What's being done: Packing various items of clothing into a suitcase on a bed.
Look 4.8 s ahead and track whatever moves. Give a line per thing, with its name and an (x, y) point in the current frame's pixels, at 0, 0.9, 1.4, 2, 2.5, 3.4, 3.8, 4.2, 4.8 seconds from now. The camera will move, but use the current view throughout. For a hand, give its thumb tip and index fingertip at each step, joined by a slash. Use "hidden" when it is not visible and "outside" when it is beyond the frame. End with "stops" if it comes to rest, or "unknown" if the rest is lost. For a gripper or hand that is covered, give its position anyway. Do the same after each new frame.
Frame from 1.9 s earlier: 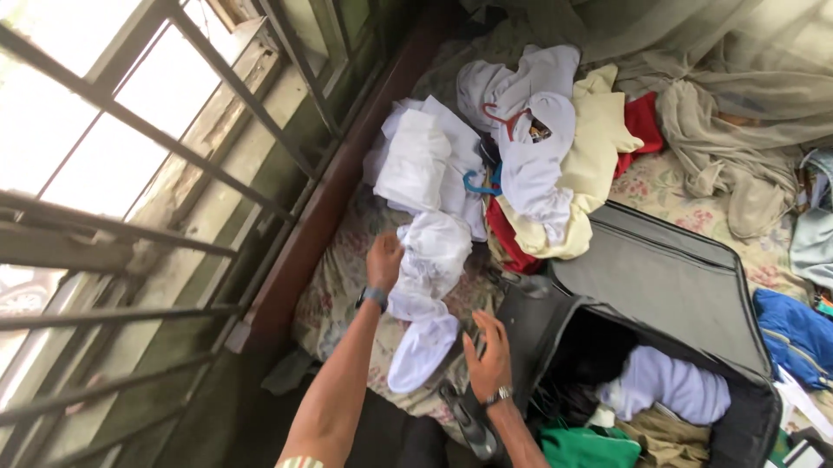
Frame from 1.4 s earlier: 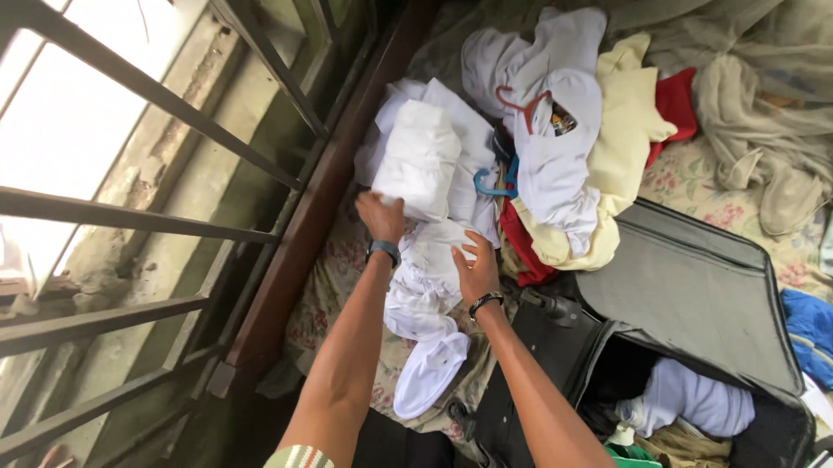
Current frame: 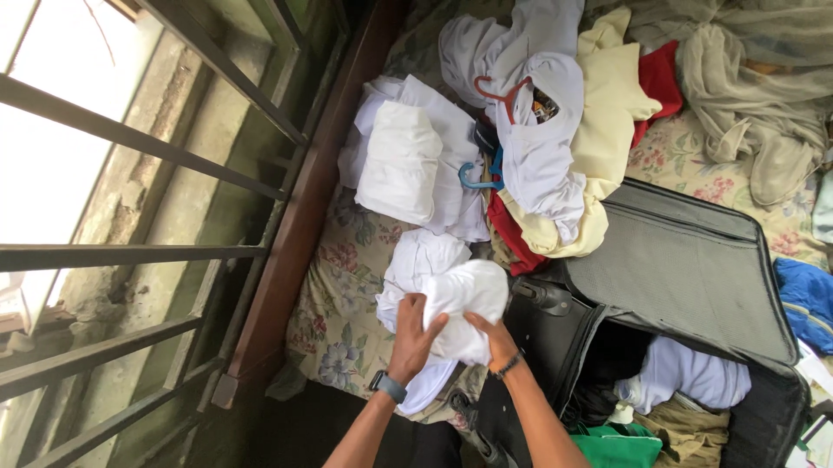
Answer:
off-white folded garment: (469, 306) (673, 461) outside outside outside outside (752, 399) (748, 386) (692, 361)
bluish-white crumpled garment: hidden (507, 391) outside outside outside outside (704, 397) (699, 370) (658, 349)
left hand: (446, 316)/(429, 302) (479, 417)/(494, 402) outside outside outside outside (741, 419)/(729, 395) (735, 375)/(694, 337) (708, 389)/(719, 356)
right hand: (471, 316)/(462, 309) outside/(625, 441) outside outside outside outside/(746, 466) (777, 415)/(771, 396) (737, 417)/(780, 384) (710, 380)/(715, 351)

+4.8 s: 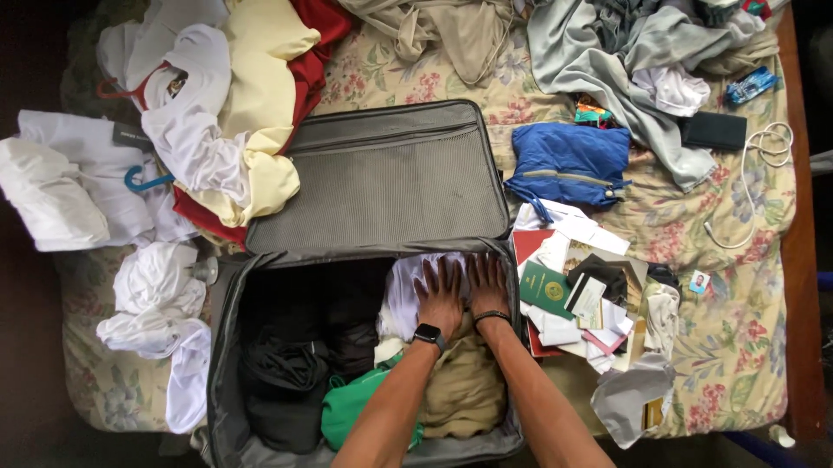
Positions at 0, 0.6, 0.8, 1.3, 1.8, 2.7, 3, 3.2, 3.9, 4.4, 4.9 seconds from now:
bluish-white crumpled garment: (429, 276) (444, 273) stops
small white bundled garment: (137, 333) (137, 333) (137, 333) (137, 333) (137, 333) (137, 333) (164, 341) (115, 360) (154, 343) (179, 343) (209, 453)
large white crumpled garment: (159, 279) (159, 279) (159, 279) (159, 279) (159, 279) (159, 279) (159, 279) (159, 279) (167, 284) (88, 315) (133, 429)
left hand: (460, 298)/(455, 262) (469, 304)/(456, 264) (471, 365)/(450, 322) outside outside (147, 361)/(125, 326) (148, 355)/(145, 350) (106, 377)/(115, 358) (173, 290)/(147, 314) (96, 334)/(108, 327) outside/(73, 458)
right hand: (477, 285)/(472, 255) (473, 299)/(473, 265) (470, 352)/(484, 317) outside/(418, 435) outside (85, 410)/(102, 376) (96, 384)/(115, 355) (105, 375)/(129, 333) (138, 340)/(171, 320) (165, 347)/(196, 324) (227, 381)/(256, 356)

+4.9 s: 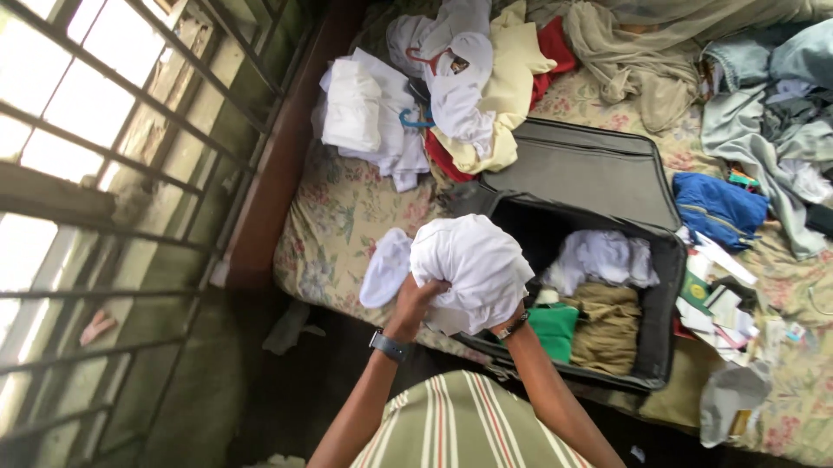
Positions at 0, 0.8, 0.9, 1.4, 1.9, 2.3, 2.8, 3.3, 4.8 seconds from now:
small white bundled garment: (453, 316) (571, 419) (580, 421) (586, 366) (559, 333) (550, 384) (579, 369) (570, 314) (558, 297)
large white crumpled garment: (471, 264) (660, 416) (667, 420) (567, 380) (497, 320) (550, 341) (557, 328) (554, 286) (551, 281)
left hand: (442, 286)/(443, 265) (655, 441)/(618, 378) (649, 439)/(634, 404) (548, 381)/(540, 347) (474, 309)/(485, 290) (561, 353)/(530, 312) (539, 324)/(532, 310) (532, 272)/(533, 264) (550, 320)/(537, 287)
right hand: (500, 267)/(511, 262) (626, 386)/(621, 370) (634, 391)/(626, 374) (634, 387)/(619, 368) (569, 365)/(553, 349) (553, 361)/(531, 347) (573, 340)/(551, 325) (580, 288)/(565, 287) (565, 316)/(572, 284)

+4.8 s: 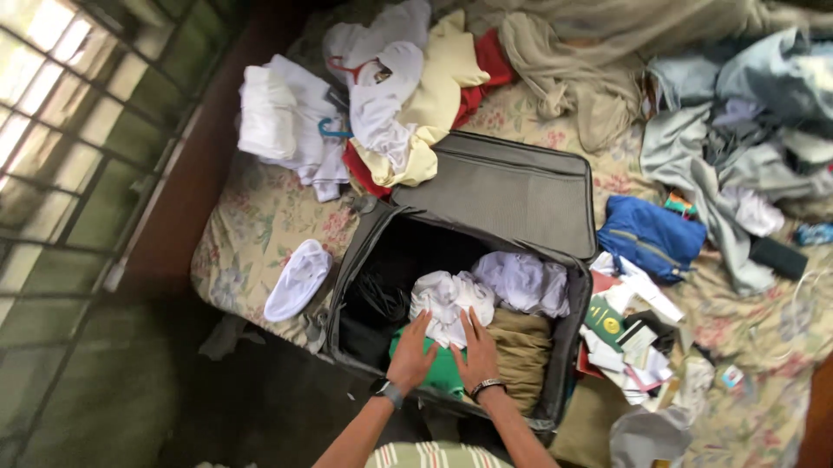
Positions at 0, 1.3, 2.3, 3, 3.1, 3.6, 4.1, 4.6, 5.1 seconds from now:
neatly folded white garment: (267, 113) (256, 110) (284, 175) (319, 263) (339, 283) (439, 398) (485, 414) (476, 368) (478, 261)
left hand: (437, 347)/(428, 311) (287, 164)/(264, 163) (295, 218)/(282, 193) (326, 267)/(299, 204) (338, 289)/(341, 236) (450, 389)/(437, 352) (483, 410)/(442, 356) (476, 381)/(468, 353) (484, 264)/(473, 252)
right hand: (453, 344)/(462, 311) (322, 247)/(337, 229) (301, 233)/(320, 212) (357, 270)/(364, 257) (373, 284)/(376, 269) (436, 381)/(464, 325) (486, 387)/(481, 372) (508, 344)/(495, 332) (498, 278)/(497, 276)

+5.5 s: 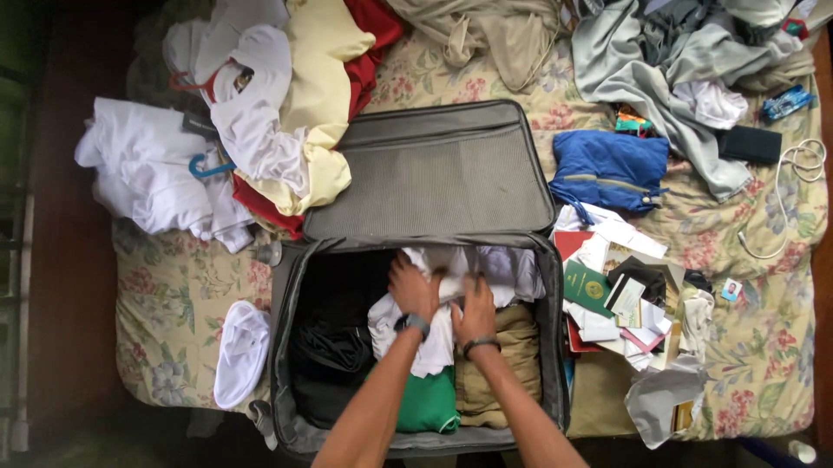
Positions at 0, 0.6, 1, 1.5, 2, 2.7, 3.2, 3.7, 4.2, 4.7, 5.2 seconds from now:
loosely folded white shirt: (147, 164) (147, 164) (147, 164) (147, 164) (147, 164) (162, 171) (182, 249) (217, 370) outside outside outside
left hand: (444, 268)/(396, 248) (442, 272)/(425, 252) (441, 284)/(435, 253) (410, 343)/(403, 321) (207, 324)/(213, 317) (208, 209)/(195, 214) (197, 296)/(204, 295) (234, 457)/(234, 454) outside outside outside/(367, 461)
right hand: (451, 300)/(472, 274) (456, 307)/(448, 280) (460, 307)/(443, 273) (425, 351)/(426, 318) (286, 389)/(286, 354) (272, 380)/(285, 330) (274, 370)/(284, 330) (256, 381)/(269, 354) outside/(335, 448) outside/(409, 391) outside/(400, 416)

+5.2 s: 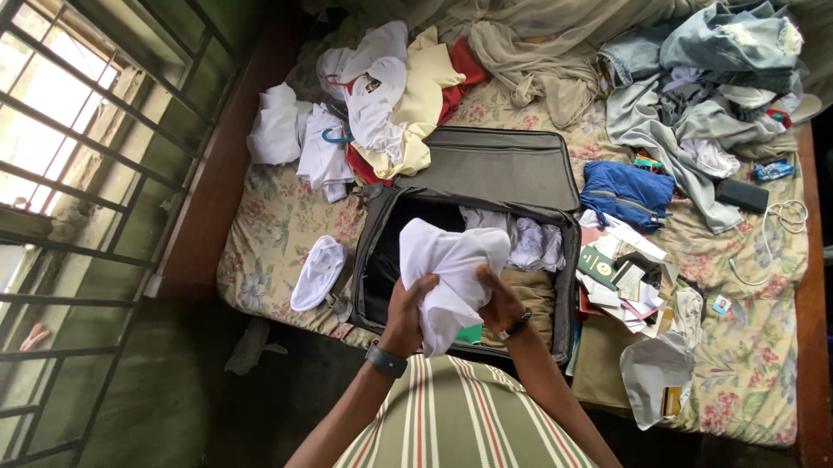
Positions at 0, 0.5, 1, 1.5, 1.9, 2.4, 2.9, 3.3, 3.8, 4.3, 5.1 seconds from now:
loosely folded white shirt: (446, 273) (448, 270) (424, 263) (457, 291) (439, 256) (452, 225) (432, 234) (433, 248) (438, 228) stops
left hand: (431, 280)/(437, 266) (422, 277)/(439, 273) (418, 273)/(410, 264) (430, 287)/(418, 287) (433, 263)/(409, 254) (443, 220)/(427, 221) (432, 247)/(424, 234) (430, 257)/(429, 254) (421, 239)/(407, 212) (393, 269)/(385, 246) (316, 295)/(308, 281)
right hand: (482, 271)/(458, 260) (474, 271)/(466, 262) (456, 281)/(502, 250) (466, 299)/(463, 295) (453, 263)/(457, 268) (455, 233)/(484, 228) (441, 245)/(432, 221) (440, 249)/(436, 232) (431, 249)/(430, 220) (422, 288)/(422, 258) (414, 307)/(411, 278)

